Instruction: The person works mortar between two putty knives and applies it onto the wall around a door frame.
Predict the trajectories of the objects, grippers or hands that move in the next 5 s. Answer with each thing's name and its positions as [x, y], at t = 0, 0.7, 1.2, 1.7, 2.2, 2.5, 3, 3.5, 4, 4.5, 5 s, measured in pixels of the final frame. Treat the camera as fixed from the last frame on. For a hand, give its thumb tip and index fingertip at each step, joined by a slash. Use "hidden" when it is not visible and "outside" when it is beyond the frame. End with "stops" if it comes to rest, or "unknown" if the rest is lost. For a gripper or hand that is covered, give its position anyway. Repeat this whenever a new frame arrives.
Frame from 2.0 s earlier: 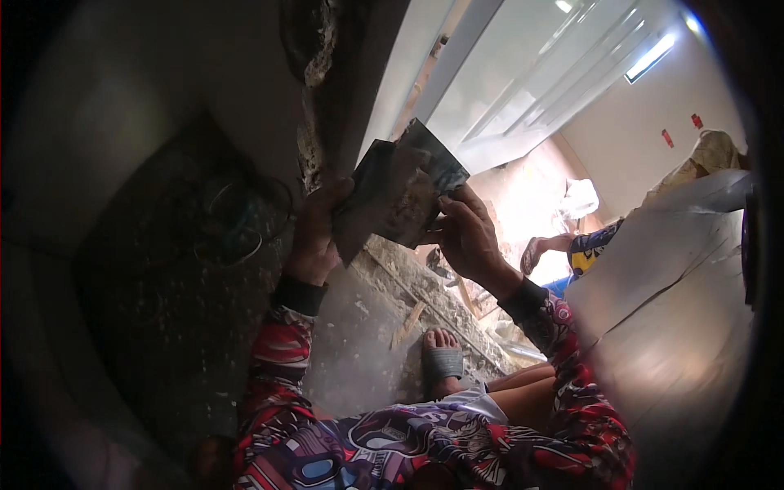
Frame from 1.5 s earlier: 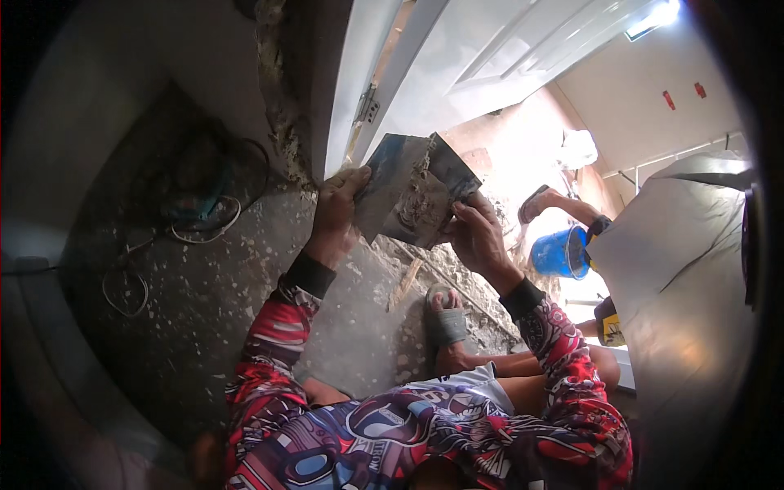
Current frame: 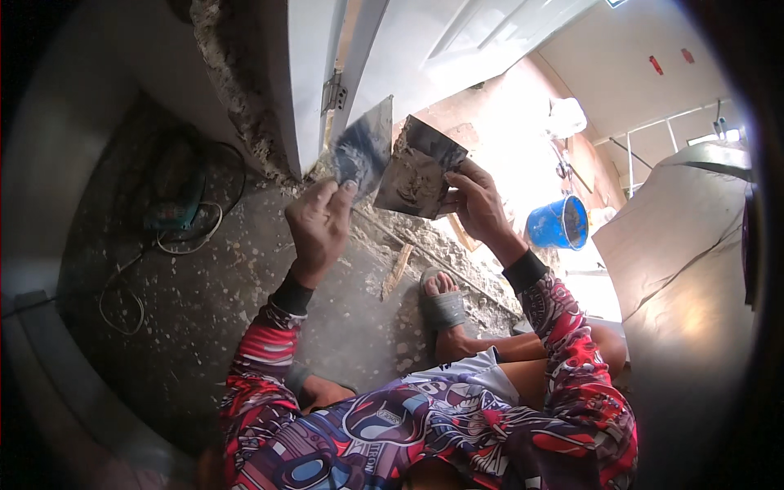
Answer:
rectangular steel putty knife: [363, 151] [354, 195] [356, 192] [386, 181] [375, 169] [353, 147] [377, 178] [356, 146] [381, 167] [354, 168] [381, 179]
rectangular steel putty knife: [419, 168] [427, 157] [414, 162] [441, 123] [417, 170] [436, 181] [435, 155] [434, 188] [428, 158] [449, 124] [432, 136]
left hand: [342, 187]/[340, 188] [327, 181]/[341, 172] [341, 188]/[355, 190] [382, 198]/[381, 188] [372, 188]/[374, 178] [346, 173]/[347, 161] [372, 195]/[371, 187] [348, 175]/[349, 167] [354, 206]/[364, 173] [341, 188]/[341, 185] [371, 195]/[374, 201]
right hand: [449, 173]/[436, 162] [458, 165]/[445, 152] [450, 160]/[433, 147] [470, 141]/[460, 129] [434, 195]/[422, 165] [457, 192]/[452, 187] [456, 177]/[447, 173] [458, 189]/[455, 192] [459, 168]/[461, 171] [482, 145]/[470, 130] [446, 167]/[442, 170]

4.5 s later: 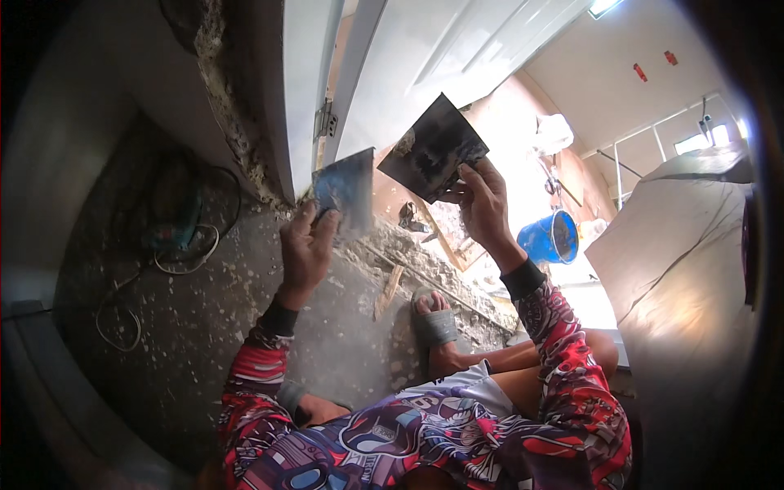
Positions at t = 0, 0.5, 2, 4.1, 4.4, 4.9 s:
rectangular steel putty knife: [344, 192] [370, 203] outside [174, 52] [197, 66] [169, 73]
rectangular steel putty knife: [434, 148] [417, 161] [430, 192] [413, 194] [418, 191] [406, 194]
left hand: [332, 212]/[332, 209] [361, 218]/[363, 224] outside [140, 66]/[156, 67] [188, 61]/[185, 79] [192, 117]/[191, 123]
right hand: [465, 167]/[454, 153] [431, 190]/[428, 192] [461, 184]/[443, 180] [443, 186]/[431, 188] [447, 182]/[435, 188] [437, 185]/[421, 187]

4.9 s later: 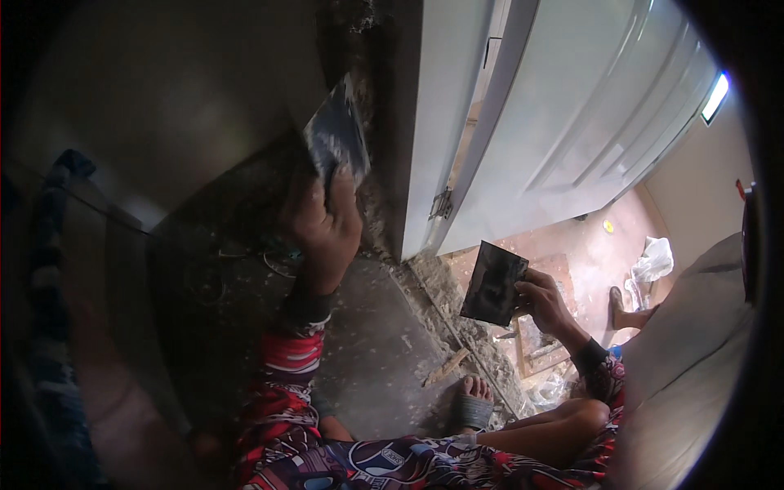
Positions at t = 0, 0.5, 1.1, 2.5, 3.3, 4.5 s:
rectangular steel putty knife: [337, 135] [362, 134] [421, 92] [427, 204] [471, 65] [414, 221]
left hand: [346, 171]/[345, 174] [376, 166]/[370, 156] [348, 118]/[358, 73] [391, 209]/[405, 188] [356, 133]/[365, 104] [382, 222]/[398, 207]

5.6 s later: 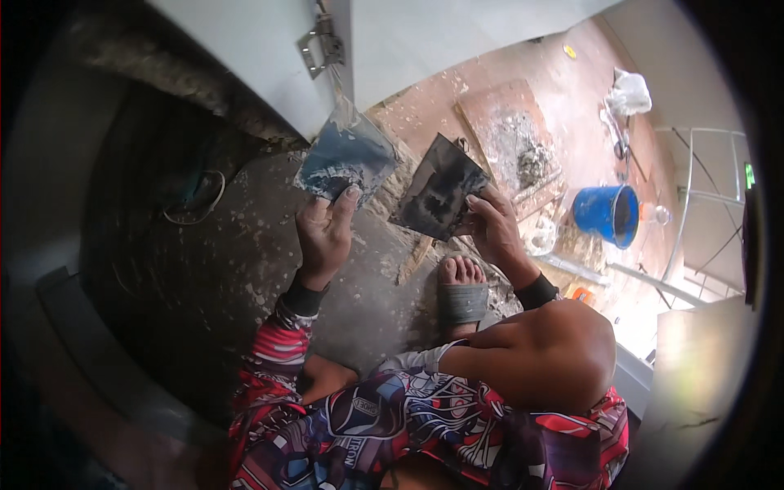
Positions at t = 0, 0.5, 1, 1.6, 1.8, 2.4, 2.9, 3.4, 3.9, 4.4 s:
rectangular steel putty knife: [345, 159] [418, 187] [405, 184] [433, 181] [448, 145] [427, 150] [342, 217] [328, 176] [309, 168] [329, 151]
rectangular steel putty knife: [440, 189] [454, 176] [487, 153] [477, 172] [479, 195] [515, 188] [523, 178] [618, 130] [658, 184] [638, 182]
left hand: [351, 189]/[352, 180] [410, 205]/[417, 183] [393, 193]/[398, 181] [431, 154]/[446, 159] [441, 140]/[450, 147] [414, 165]/[415, 165] [316, 220]/[323, 197] [315, 199]/[289, 183] [292, 183]/[291, 178] [311, 153]/[312, 136]
right hand: [469, 197]/[474, 201] [479, 185]/[485, 195] [514, 165]/[519, 173] [501, 180]/[494, 175] [504, 202]/[496, 199] [541, 193]/[526, 171] [552, 183]/[537, 159] [632, 158]/[624, 132] [674, 204]/[660, 188] [635, 217]/[632, 189]

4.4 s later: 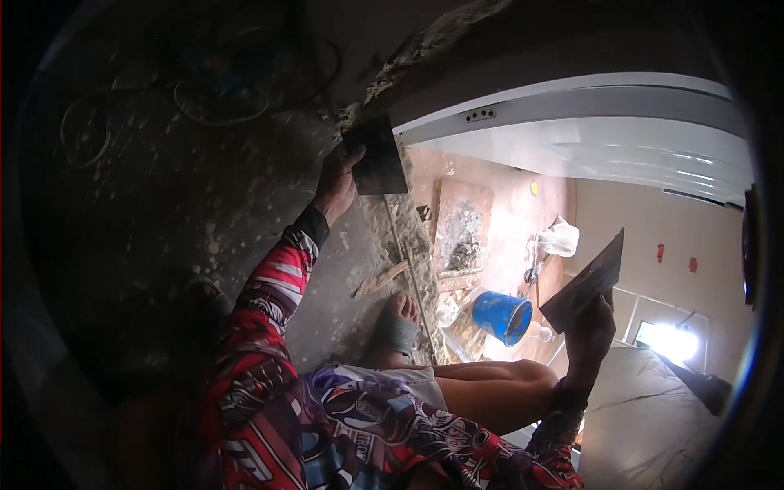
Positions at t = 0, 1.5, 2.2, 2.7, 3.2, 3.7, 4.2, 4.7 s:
rectangular steel putty knife: [376, 157] [418, 136] [460, 121] [497, 114] [543, 105] [619, 100] [698, 104] [726, 225]
rectangular steel putty knife: [586, 283] [577, 276] [579, 276] [581, 276] [584, 277] [590, 277] [596, 277] [602, 280]
left hand: [366, 148]/[367, 134] [408, 121]/[403, 96] [444, 104]/[446, 85] [475, 93]/[474, 74] [521, 80]/[517, 54] [596, 58]/[589, 57] [690, 59]/[671, 46] [731, 202]/[725, 166]
right hand: [578, 300]/[580, 286] [589, 292]/[587, 276] [590, 293]/[586, 282] [600, 298]/[597, 273] [604, 300]/[601, 271] unknown

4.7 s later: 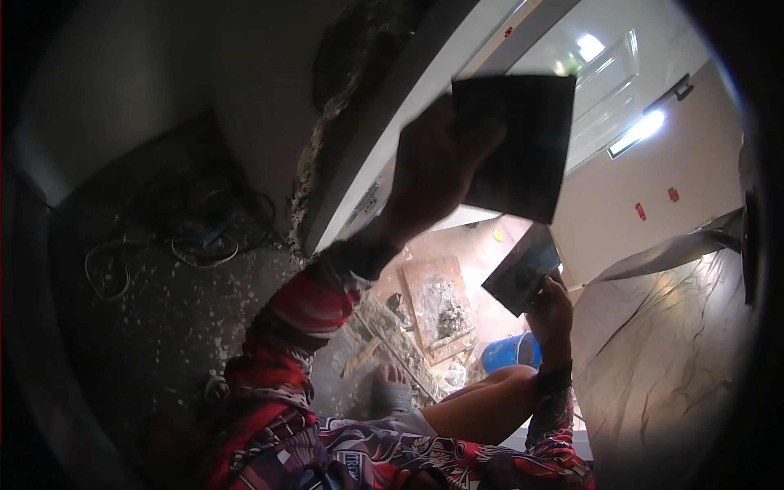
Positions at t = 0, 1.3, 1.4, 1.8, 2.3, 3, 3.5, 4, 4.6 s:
rectangular steel putty knife: [514, 145] [432, 275] [433, 284] [419, 279] [442, 296] [446, 302] [446, 329] [458, 320] [451, 314]
rectangular steel putty knife: [522, 269] [434, 297] [442, 300] [437, 322] [447, 344] [433, 347] [432, 340] [436, 354] [432, 348]
left hand: [494, 127]/[481, 110] [420, 281]/[419, 279] [424, 284]/[426, 281] [416, 270]/[417, 266] [434, 291]/[439, 293] [446, 296]/[449, 297] [443, 320]/[446, 326] [454, 319]/[451, 324] [448, 308]/[448, 314]
right hand: [544, 285]/[536, 274] [449, 310]/[448, 309] [453, 313]/[452, 311] [445, 333]/[444, 329] [454, 352]/[452, 349] [437, 354]/[436, 352] [434, 343]/[435, 342] [441, 358]/[441, 356] [436, 354]/[434, 352]

